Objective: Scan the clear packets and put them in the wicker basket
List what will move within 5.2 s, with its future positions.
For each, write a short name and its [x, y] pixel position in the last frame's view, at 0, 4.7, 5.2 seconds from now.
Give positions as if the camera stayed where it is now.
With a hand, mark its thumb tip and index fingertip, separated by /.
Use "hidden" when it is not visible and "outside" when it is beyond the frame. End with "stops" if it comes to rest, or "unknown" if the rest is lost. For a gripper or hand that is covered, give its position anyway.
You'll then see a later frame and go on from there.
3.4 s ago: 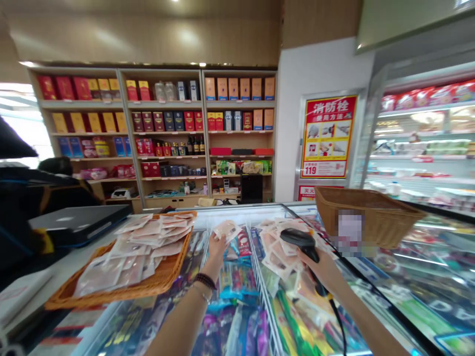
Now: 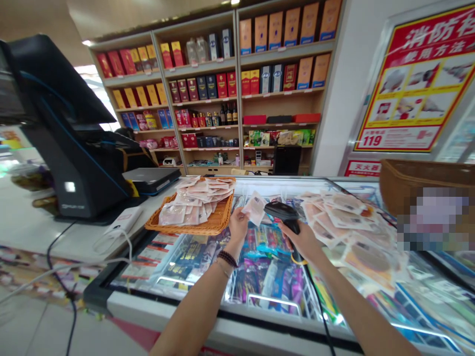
left hand: [252, 213]/[248, 211] [216, 203]/[212, 200] [218, 204]/[214, 199]

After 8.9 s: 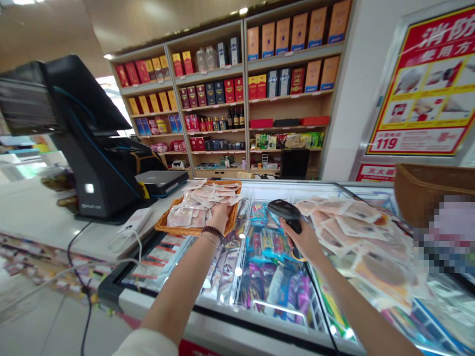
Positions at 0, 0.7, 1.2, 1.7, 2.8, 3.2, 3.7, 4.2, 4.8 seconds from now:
black barcode scanner: [286, 212] [287, 213] [300, 213] [294, 220] [323, 220] [426, 240] [472, 258] [344, 209] [281, 213]
clear snack packet: [223, 209] [243, 210] [263, 212] [260, 207] [260, 207] [295, 197] [309, 209] [302, 213] [302, 213]
right hand: [279, 221]/[286, 229] [280, 222]/[287, 230] [291, 221]/[298, 232] [291, 229]/[300, 239] [317, 228]/[325, 240] [413, 249]/[425, 267] [449, 263]/[464, 286] [333, 216]/[341, 231] [273, 222]/[279, 228]

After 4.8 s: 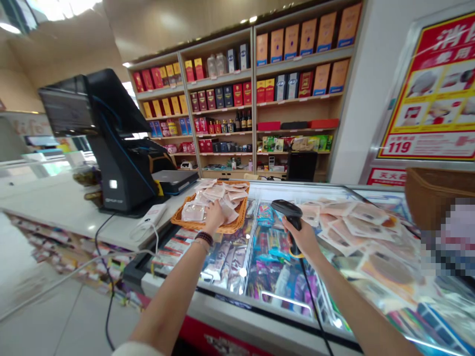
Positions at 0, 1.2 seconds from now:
clear snack packet: [227, 208] [265, 212]
left hand: [225, 219]/[219, 203] [263, 217]/[259, 208]

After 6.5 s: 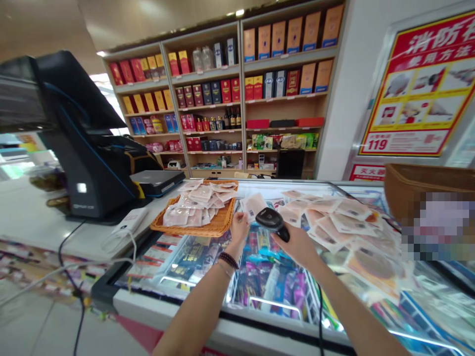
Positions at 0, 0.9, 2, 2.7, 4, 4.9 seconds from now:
black barcode scanner: [272, 222] [281, 219] [432, 249] [277, 208] [290, 211] [277, 219]
clear snack packet: [254, 206] hidden [288, 215] hidden hidden hidden
clear snack packet: hidden hidden hidden [221, 197] [258, 207] [257, 211]
right hand: [274, 232]/[276, 233] [281, 229]/[284, 234] [422, 259]/[434, 282] [271, 218]/[277, 226] [281, 218]/[289, 230] [273, 229]/[279, 239]

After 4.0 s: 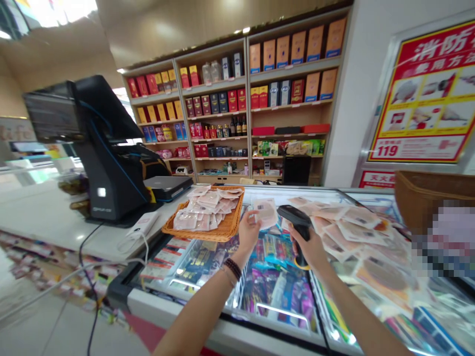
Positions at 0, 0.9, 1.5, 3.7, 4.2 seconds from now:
black barcode scanner: [295, 218] [282, 225] [283, 225] [283, 216] [288, 215]
left hand: [263, 221]/[258, 214] [261, 224]/[252, 219] [262, 224]/[255, 218] [213, 198]/[206, 194] [220, 202]/[213, 198]
right hand: [287, 224]/[294, 237] [279, 235]/[285, 246] [279, 235]/[285, 245] [277, 222]/[284, 232] [280, 223]/[287, 233]

